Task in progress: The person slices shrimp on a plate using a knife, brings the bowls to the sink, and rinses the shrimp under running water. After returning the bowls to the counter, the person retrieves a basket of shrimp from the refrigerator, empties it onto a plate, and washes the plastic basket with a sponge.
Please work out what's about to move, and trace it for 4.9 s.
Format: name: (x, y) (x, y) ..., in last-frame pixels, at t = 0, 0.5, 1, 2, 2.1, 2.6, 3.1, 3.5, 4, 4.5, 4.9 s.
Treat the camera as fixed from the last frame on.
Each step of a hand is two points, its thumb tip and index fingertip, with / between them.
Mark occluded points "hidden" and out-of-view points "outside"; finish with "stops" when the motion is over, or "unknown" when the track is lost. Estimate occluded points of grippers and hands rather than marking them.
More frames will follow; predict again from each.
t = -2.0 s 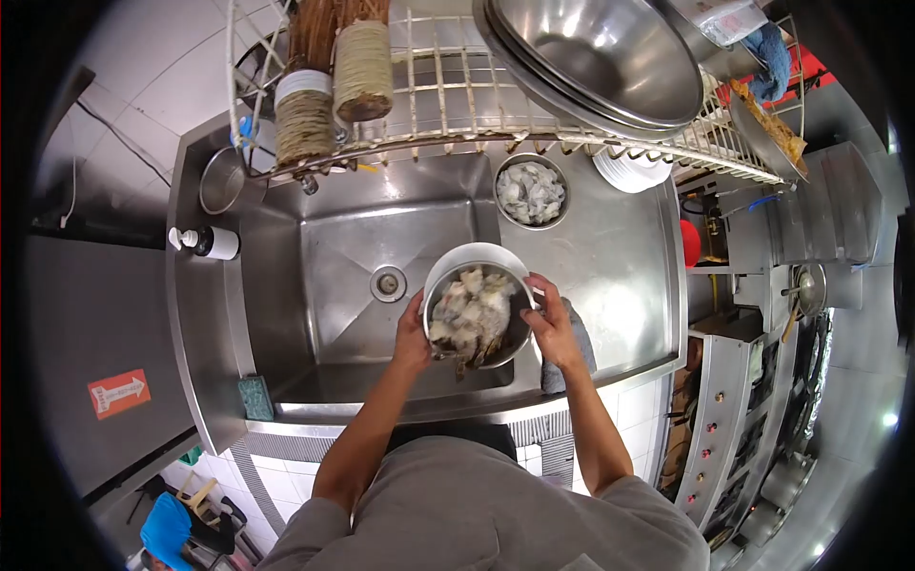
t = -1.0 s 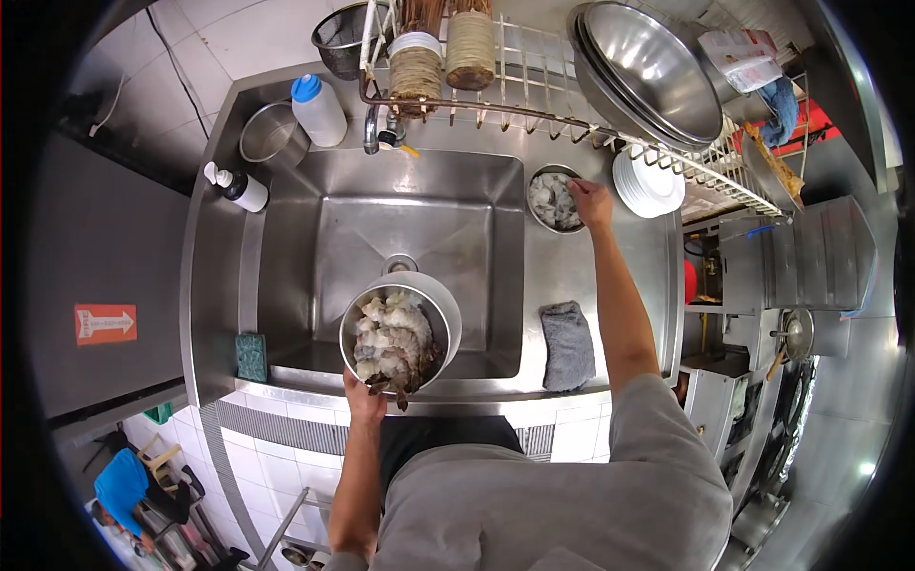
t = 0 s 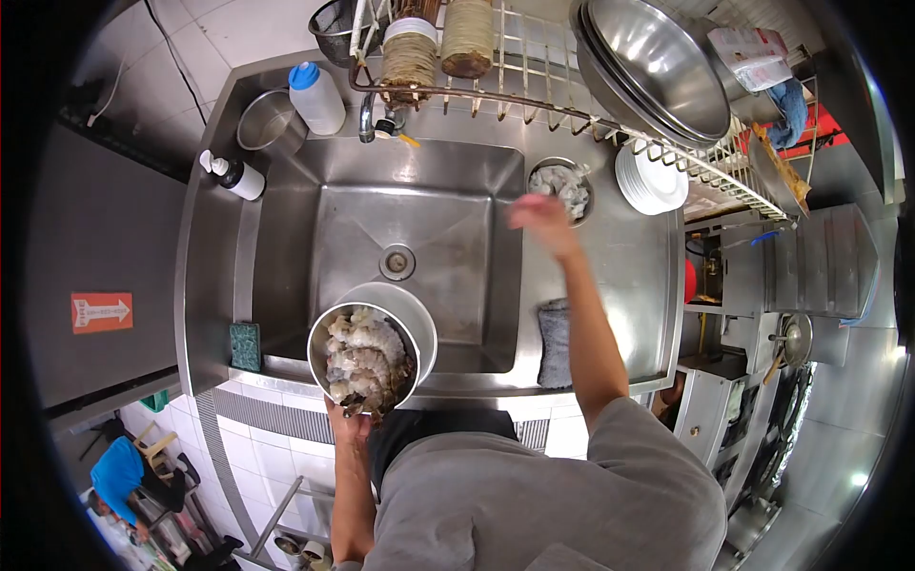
large steel bowl of tail-on shrimp: (362, 357) (352, 371) (345, 375) (270, 511) (270, 534) (284, 570) (243, 561) (214, 567) outside outside outside
white plate: (385, 333) (373, 348) (364, 344) (270, 487) (269, 512) (282, 549) (239, 547) (213, 558) outside outside outside
small steel bowl of peeled shrimp: (559, 190) (560, 193) (562, 193) (224, 440) (211, 478) (189, 524) (169, 531) (157, 532) (181, 566) outside outside
left hand: (346, 381)/(339, 368) (338, 396)/(330, 382) (336, 400)/(326, 385) (287, 518)/(278, 511) (289, 538)/(281, 532) outside/(306, 570) (261, 563)/(263, 561) (229, 566)/(232, 568) outside outside outside
right hand: (522, 209)/(519, 202) (588, 174)/(583, 162) (579, 207)/(581, 204) (237, 412)/(231, 408) (216, 448)/(212, 445) (182, 499)/(183, 497) (158, 509)/(160, 509) (147, 513)/(149, 511) (172, 551)/(174, 551) outside outside

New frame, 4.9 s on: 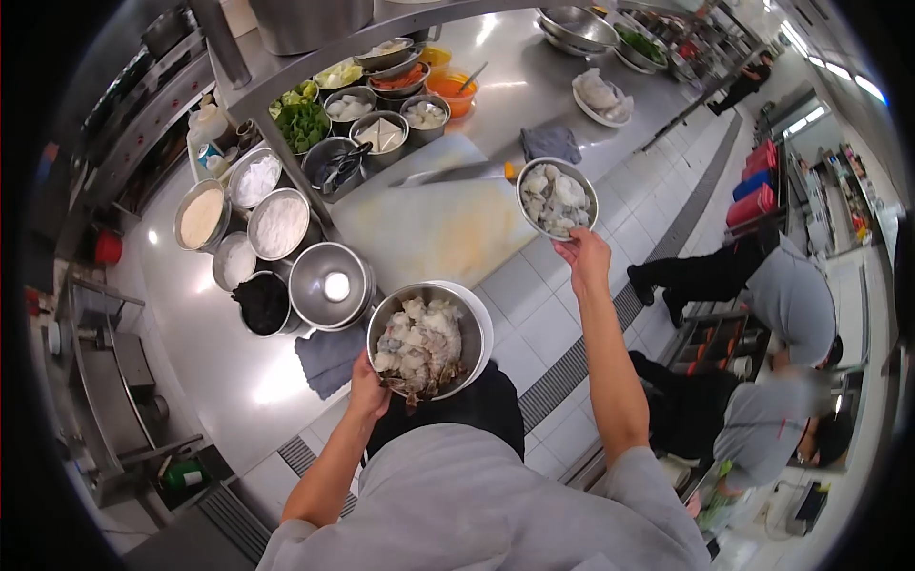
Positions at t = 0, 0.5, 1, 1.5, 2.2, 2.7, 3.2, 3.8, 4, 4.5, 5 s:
large steel bowl of tail-on shrimp: (425, 341) (443, 287) (457, 243) (417, 195) (390, 194) (390, 194) (390, 194) (390, 194) (390, 194) hidden hidden
white plate: (442, 333) (459, 268) (462, 247) (461, 241) stops
small steel bowl of peeled shrimp: (556, 198) (518, 109) (514, 106) (514, 106) (510, 109) (491, 70) (482, 70) hidden hidden hidden hidden
left hand: (389, 350)/(391, 330) (425, 310)/(415, 299) (440, 271)/(421, 261) (435, 270)/(410, 264) (432, 367)/(415, 366) (486, 456)/(474, 454) (441, 456)/(427, 456) (464, 512)/(457, 514) (486, 513)/(485, 514) (415, 533)/(410, 534) unknown
right hand: (575, 228)/(570, 224) (523, 129)/(521, 127) (494, 205)/(488, 207) (442, 186)/(440, 189) (517, 124)/(511, 128) (498, 86)/(493, 90) (536, 112)/(536, 106) (306, 469)/(285, 477) (278, 505)/(263, 513) (193, 540)/(188, 544) (144, 493)/(139, 493)

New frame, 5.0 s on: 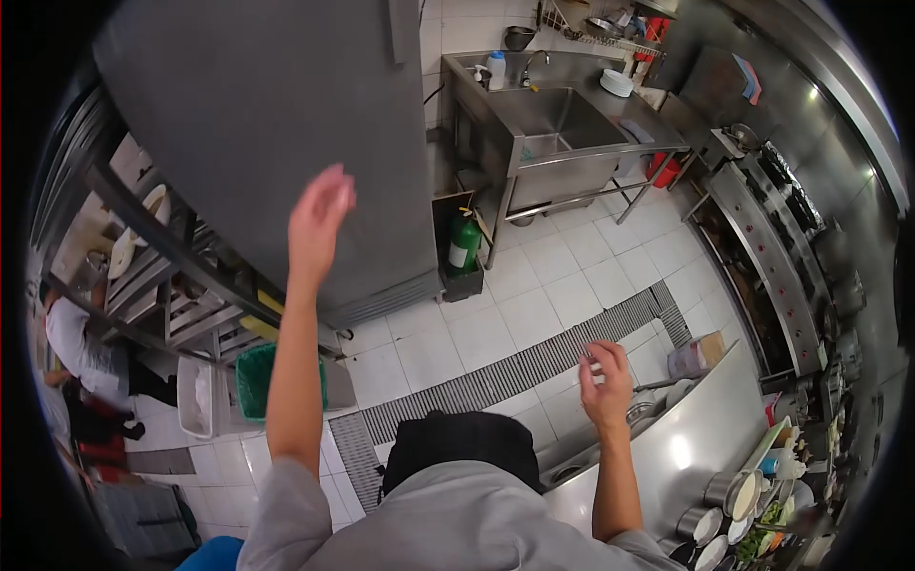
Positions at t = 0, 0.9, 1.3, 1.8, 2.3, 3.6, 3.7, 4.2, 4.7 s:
grey refrigerator door: (279, 128) (237, 196) (192, 316) (178, 376) (186, 389) (309, 181) stops
white plastic basket: hidden (312, 240) (312, 240) (312, 240) (311, 245) (481, 385) (481, 419) (517, 562) outside
bunch of raw shrimp in a row: hidden hidden hidden hidden (311, 247) (480, 386) (479, 419) (514, 557) outside
left hand: (343, 194)/(338, 174) (275, 143)/(266, 138) (159, 442)/(139, 421) (253, 513)/(244, 502) outside/(266, 564) (458, 439)/(448, 450) (464, 472)/(450, 481) outside outside
right hand: (583, 357)/(587, 346) (575, 211)/(575, 202) (547, 215)/(544, 206) (423, 271)/(422, 268) (324, 244)/(328, 247) (466, 336)/(462, 348) (450, 369)/(449, 381) (453, 568)/outside outside

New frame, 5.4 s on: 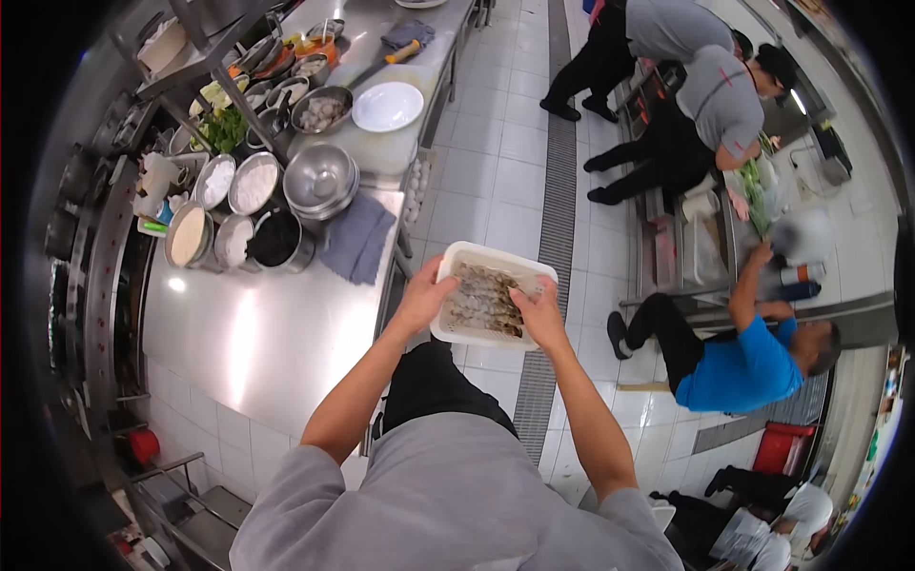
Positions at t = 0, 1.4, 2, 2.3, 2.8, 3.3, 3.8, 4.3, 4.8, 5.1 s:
white plastic basket: (495, 295) (407, 37) outside outside (334, 8) (391, 274) (516, 475) outside outside outside
bunch of raw shrimp in a row: (488, 300) (406, 37) (367, 9) (377, 26) (376, 29) (381, 20) hidden hidden hidden hidden
left hand: (455, 276)/(456, 254) (372, 72)/(359, 70) (345, 18)/outside (338, 10)/outside (328, 64)/(309, 71) (453, 328)/(419, 354) (564, 447)/(554, 459) (494, 554)/(485, 552) outside outside
right hand: (514, 286)/(538, 274) (421, 73)/(405, 57) (377, 25)/(371, 21) (388, 39)/(378, 37) (393, 31)/(388, 23) (357, 162)/(342, 163) (392, 416)/(382, 424) (334, 541)/(329, 544) (253, 504)/(248, 498) (208, 503)/(208, 496)

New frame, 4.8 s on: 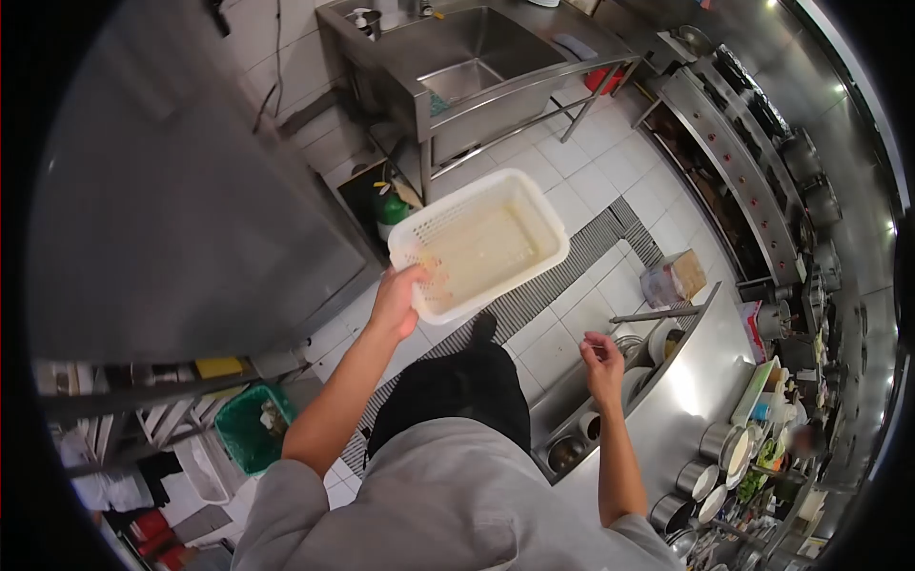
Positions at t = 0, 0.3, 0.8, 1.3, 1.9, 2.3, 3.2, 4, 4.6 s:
white plastic basket: (478, 246) (512, 167) (498, 98) (461, 75) (462, 38) (430, 49) (425, 73) (451, 57) (460, 47)
green scouring sponge: (435, 103) (435, 103) (435, 103) (435, 103) (419, 135) (461, 50) (368, 19) (440, 64) (463, 62)
left hand: (425, 273)/(430, 250) (468, 187)/(471, 173) (479, 113)/(458, 106) (448, 83)/(432, 85) (438, 36)/(438, 42) (407, 45)/(407, 53) (412, 83)/(403, 87) (435, 57)/(425, 64) (441, 47)/(433, 43)
right hand: (582, 340)/(586, 332) (607, 236)/(608, 236) (488, 50)/(486, 53) (439, 23)/(437, 23) (432, 149)/(413, 151) (471, 65)/(453, 59) (375, 24)/(366, 22) (439, 69)/(439, 72) (462, 67)/(460, 68)

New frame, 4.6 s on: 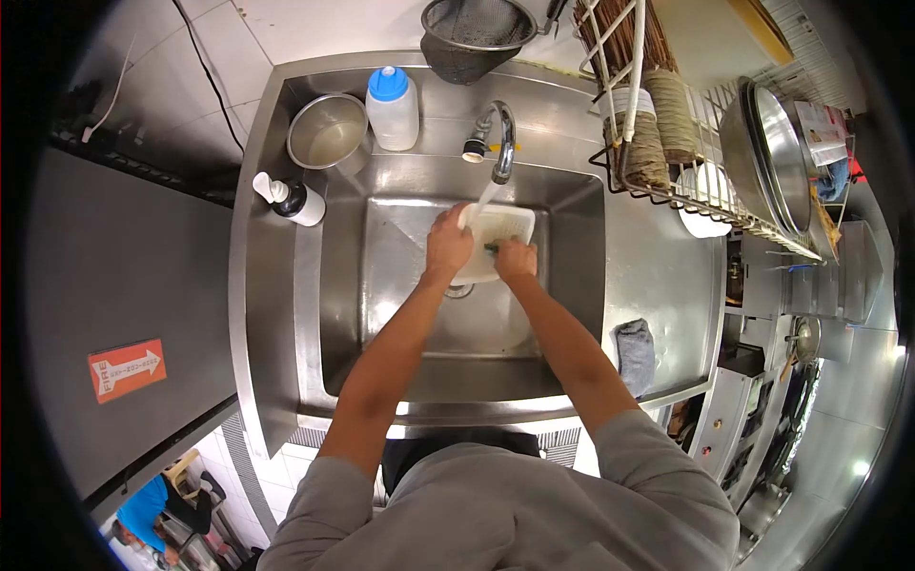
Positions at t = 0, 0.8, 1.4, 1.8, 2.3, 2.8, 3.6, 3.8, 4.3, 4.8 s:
white plastic basket: (493, 243) (485, 246) (479, 244) (462, 283) (436, 266) (476, 243) (463, 257) (456, 233) (476, 224) (480, 236)
green scouring sponge: (495, 248) (478, 257) (461, 266) (482, 256) (498, 249) (478, 255) (483, 228) (480, 253) (477, 265) (485, 277)
left hand: (465, 225)/(465, 200) (455, 227)/(453, 209) (452, 216)/(435, 200) (451, 265)/(438, 267) (382, 240)/(394, 262) (448, 205)/(464, 215) (430, 224)/(440, 242) (428, 209)/(439, 220) (450, 233)/(456, 242) (462, 283)/(448, 221)
right hand: (494, 247)/(494, 240) (458, 244)/(456, 239) (457, 281)/(460, 254) (481, 285)/(474, 263) (481, 245)/(477, 241) (477, 259)/(478, 243) (488, 239)/(483, 220) (479, 266)/(475, 247) (503, 227)/(480, 221) (481, 230)/(471, 228)

